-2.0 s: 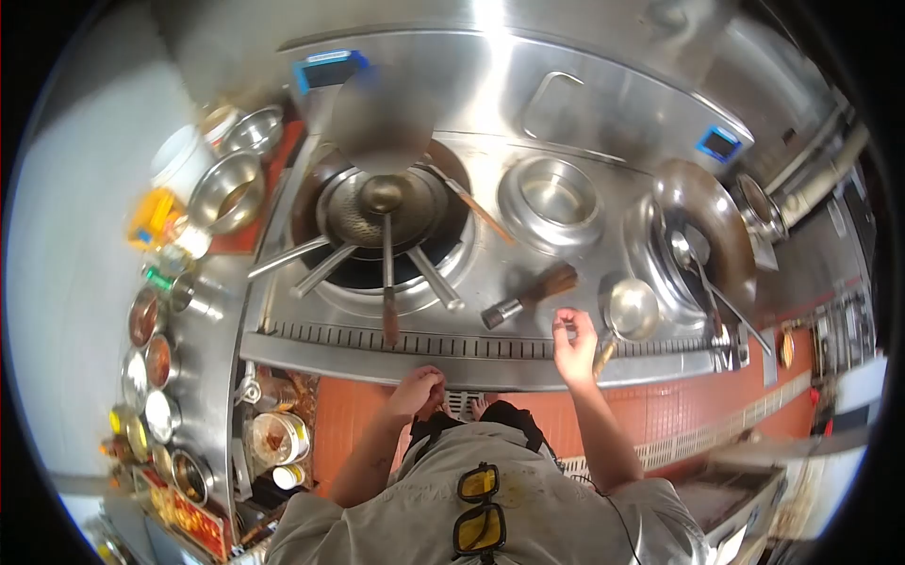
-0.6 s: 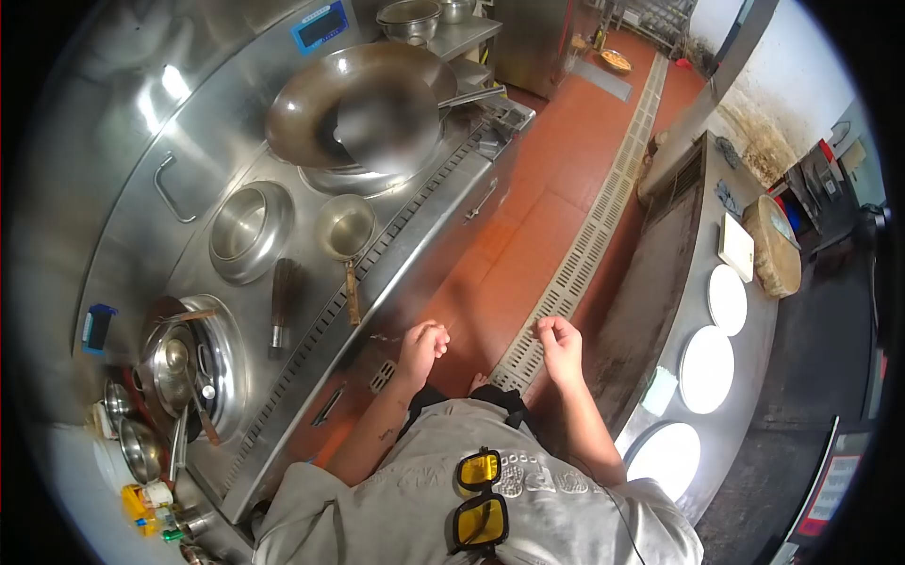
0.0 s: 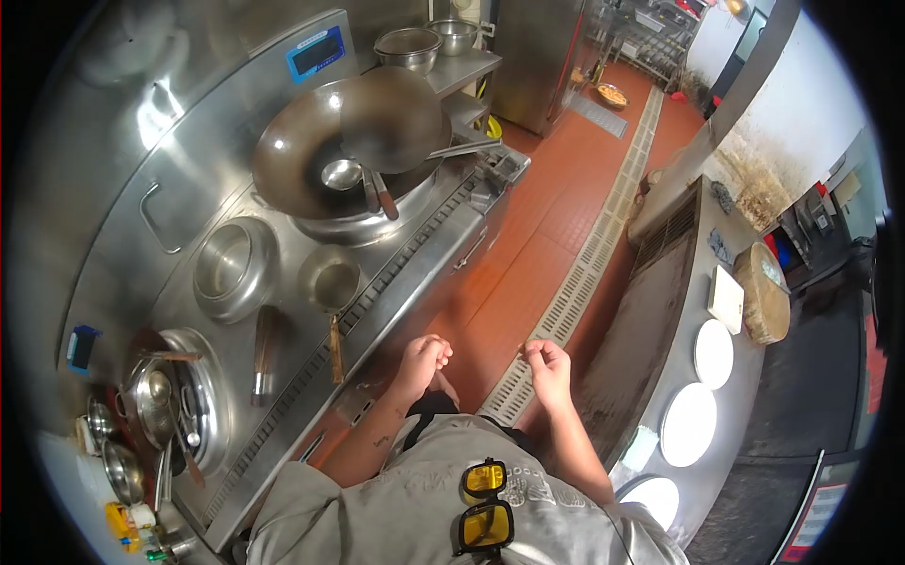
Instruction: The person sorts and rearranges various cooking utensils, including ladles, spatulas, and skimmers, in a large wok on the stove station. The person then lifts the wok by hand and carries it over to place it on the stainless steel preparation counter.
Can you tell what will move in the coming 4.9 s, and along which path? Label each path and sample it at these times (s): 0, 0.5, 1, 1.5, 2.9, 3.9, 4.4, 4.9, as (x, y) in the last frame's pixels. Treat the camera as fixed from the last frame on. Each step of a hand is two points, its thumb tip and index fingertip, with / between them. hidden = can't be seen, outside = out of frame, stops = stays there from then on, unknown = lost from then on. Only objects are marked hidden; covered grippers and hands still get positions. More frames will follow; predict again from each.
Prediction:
steel spatula with dark handle: (369, 185) (369, 185) (369, 185) (369, 185) (362, 166) (345, 162) (348, 170) (300, 217)
left hand: (440, 345)/(446, 353) (419, 272)/(423, 277) (374, 232)/(382, 241) (366, 195)/(377, 213) (367, 153)/(374, 166) (395, 177)/(402, 185) (398, 203)/(404, 205) (337, 299)/(339, 285)
right hand: (530, 344)/(524, 351) (480, 264)/(475, 272) (413, 236)/(409, 242) (399, 95)/(422, 168) (463, 67)/(427, 112) (404, 172)/(391, 181) (389, 197)/(378, 216) (327, 289)/(316, 305)

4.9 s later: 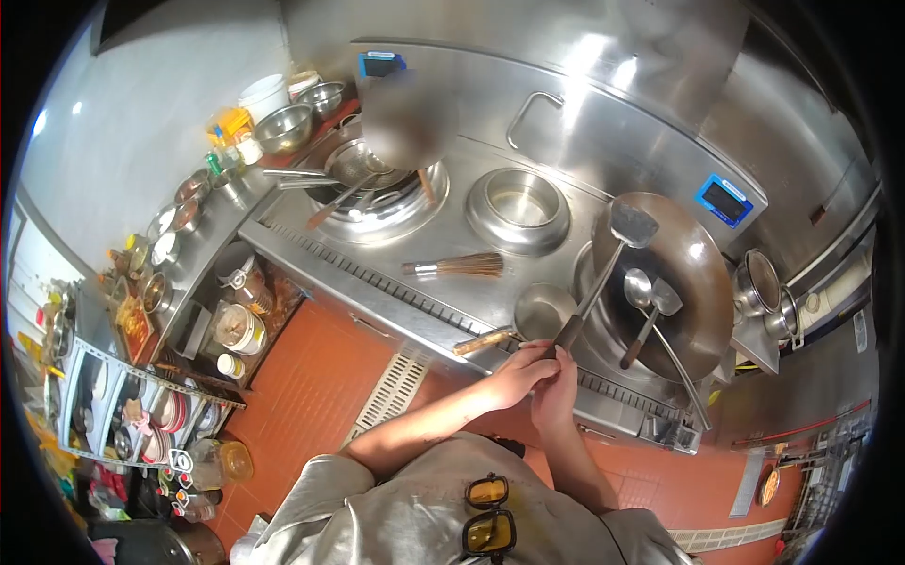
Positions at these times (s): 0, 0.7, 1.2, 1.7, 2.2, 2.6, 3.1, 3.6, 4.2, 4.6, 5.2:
steel spatula with dark handle: (600, 280) (400, 219) (344, 197) (352, 187) (363, 190) (353, 193) stops
left hand: (555, 364)/(566, 359) (350, 305)/(363, 307) (300, 240)/(302, 249) (303, 207)/(311, 213) (304, 198)/(305, 210) (308, 191)/(311, 206) (308, 227)/(309, 240) (333, 306)/(326, 318) (398, 453)/(386, 462) (434, 494)/(424, 503) (559, 458)/(553, 469)
right hand: (560, 350)/(542, 342) (353, 292)/(339, 294) (309, 236)/(300, 242) (308, 201)/(301, 210) (310, 192)/(302, 203) (318, 192)/(304, 205) (313, 223)/(302, 232) (339, 307)/(330, 302) (400, 459)/(399, 443) (435, 503)/(437, 486) (556, 462)/(558, 451)

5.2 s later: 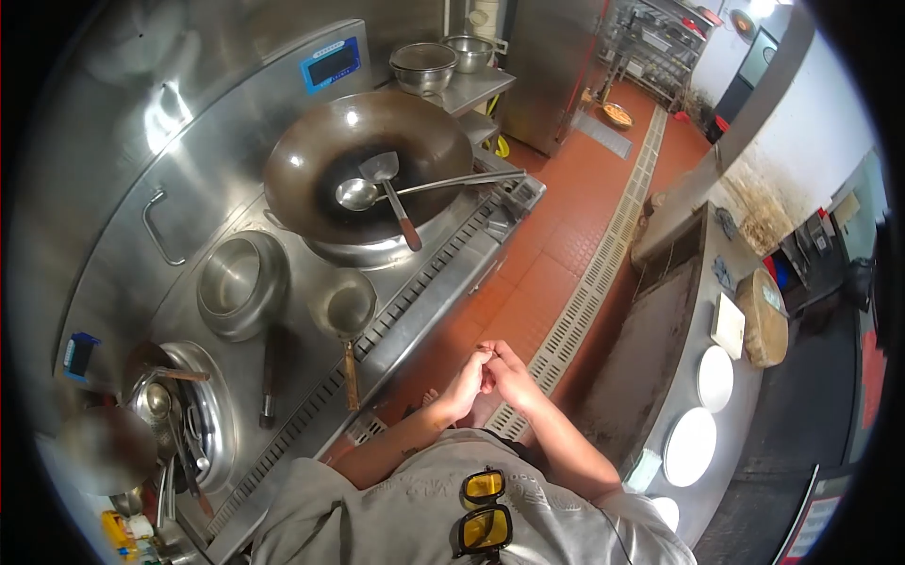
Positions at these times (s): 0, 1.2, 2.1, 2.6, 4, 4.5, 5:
steel spatula with reddish wooden handle: (393, 199) (409, 193) (414, 178) (408, 180) (197, 435) (186, 443) (185, 434)
left hand: (485, 352)/(495, 359) (434, 283)/(435, 284) (451, 309)/(451, 308) (436, 351)/(436, 349) (321, 549)/(320, 548) (249, 534)/(248, 532) (222, 526)/(222, 525)
right hand: (488, 357)/(477, 350) (429, 205)/(432, 213) (457, 221)/(461, 215) (440, 233)/(448, 233) (245, 520)/(245, 517) (200, 509)/(205, 508) (192, 508)/(198, 509)

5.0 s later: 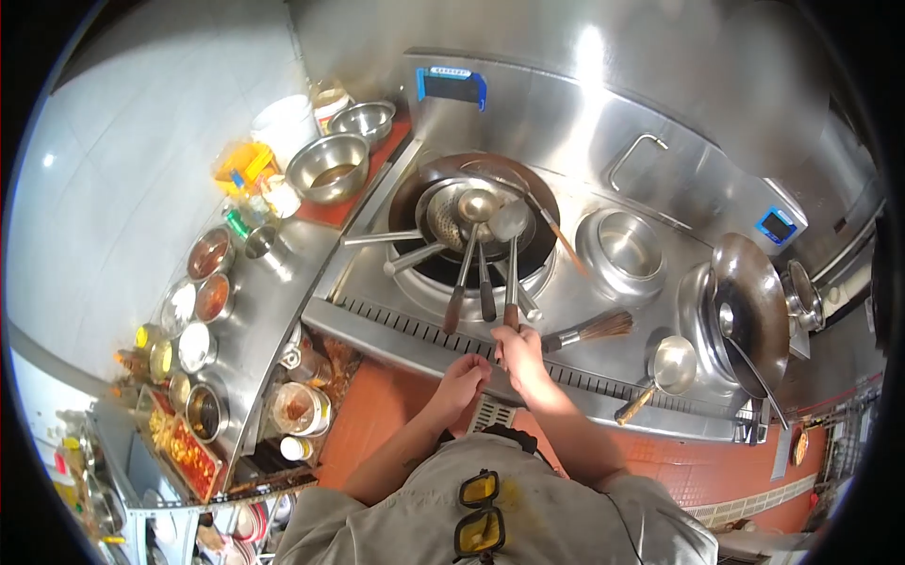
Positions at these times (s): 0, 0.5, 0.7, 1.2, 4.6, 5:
steel spatula with reddish wooden handle: (512, 268) (512, 263) (512, 265) (506, 268) (484, 264) (484, 264)
left hand: (487, 369)/(488, 369) (477, 360)/(480, 359) (475, 364)/(479, 364) (471, 381)/(474, 380) unknown
right hand: (497, 328)/(500, 336) (482, 325)/(482, 333) (481, 325)/(481, 334) (492, 312)/(488, 327) unknown

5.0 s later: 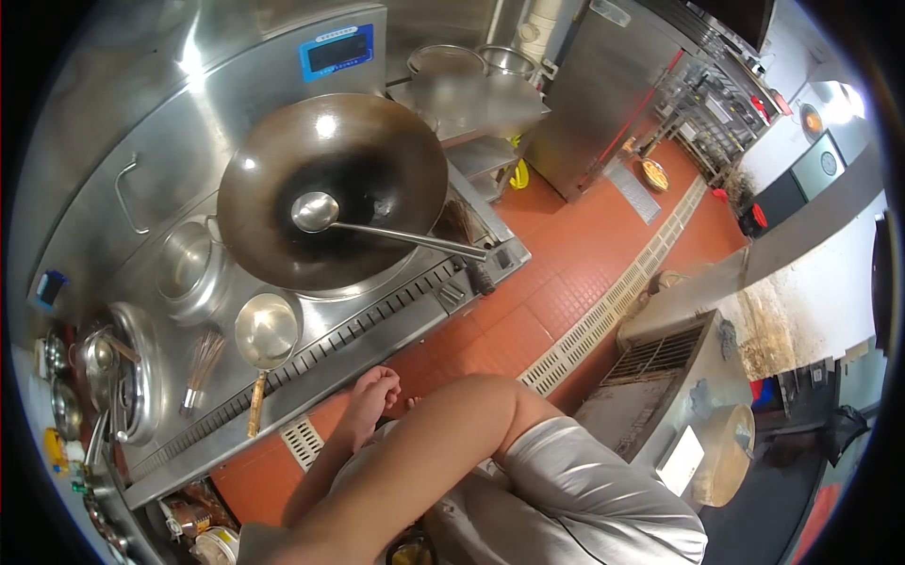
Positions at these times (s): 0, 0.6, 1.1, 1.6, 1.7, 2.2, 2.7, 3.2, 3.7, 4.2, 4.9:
long all-steel ladle: (389, 233) (379, 231) (364, 242) (396, 217) (396, 222) (373, 227) (373, 213) (367, 232) (318, 239) (206, 288) (128, 411)
left hand: (395, 378)/(398, 381) (383, 372)/(388, 372) (380, 377)/(385, 377) (376, 390)/(380, 387) (377, 390)/(381, 388) (374, 395)/(379, 393) (366, 408)/(371, 406) (343, 426)/(348, 423) (277, 458)/(282, 456) (221, 495)/(223, 493) (149, 504)/(152, 499)

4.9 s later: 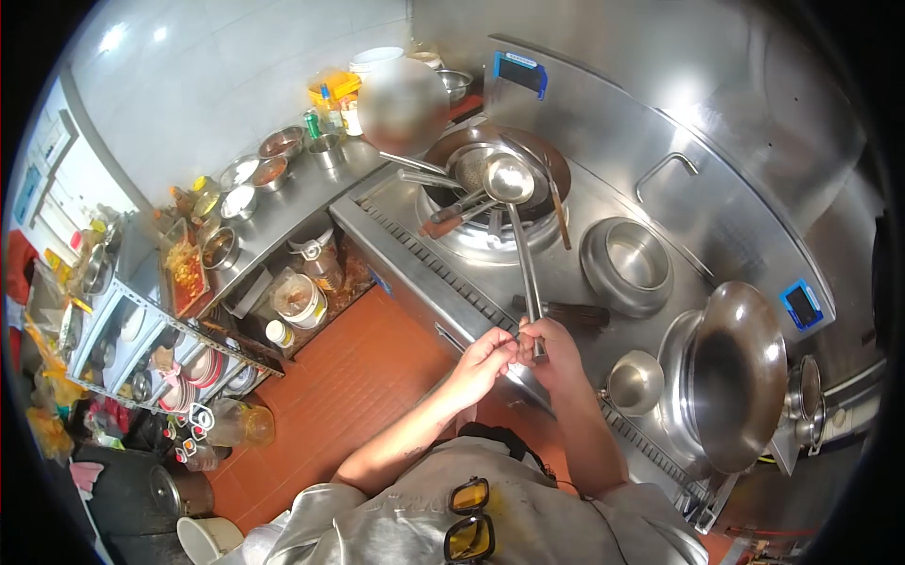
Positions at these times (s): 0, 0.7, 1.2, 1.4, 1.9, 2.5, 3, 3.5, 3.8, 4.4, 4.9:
long all-steel ladle: (522, 247) (505, 215) (490, 213) stops
large brown two-handled wok: (737, 377) (737, 377) (737, 377) (737, 377) (737, 377) (737, 377) (737, 377) (737, 377) (731, 381) (718, 380) (728, 391)
left hand: (512, 345)/(517, 348) (492, 239)/(497, 245) (439, 259)/(447, 259) (437, 277)/(445, 275) (490, 382)/(493, 382) (586, 467)/(584, 469) (629, 485)/(628, 485) (704, 352)/(700, 353) (715, 316)/(702, 314) (715, 308)/(706, 313) (731, 308)/(723, 313)
right hand: (530, 329)/(524, 329) (500, 223)/(497, 231) (451, 238)/(445, 247) (444, 252)/(437, 262) (523, 402)/(516, 400) outside/(578, 564) outside (746, 508)/(742, 506) (781, 451)/(778, 453) (788, 413)/(782, 418) (794, 430)/(786, 435)

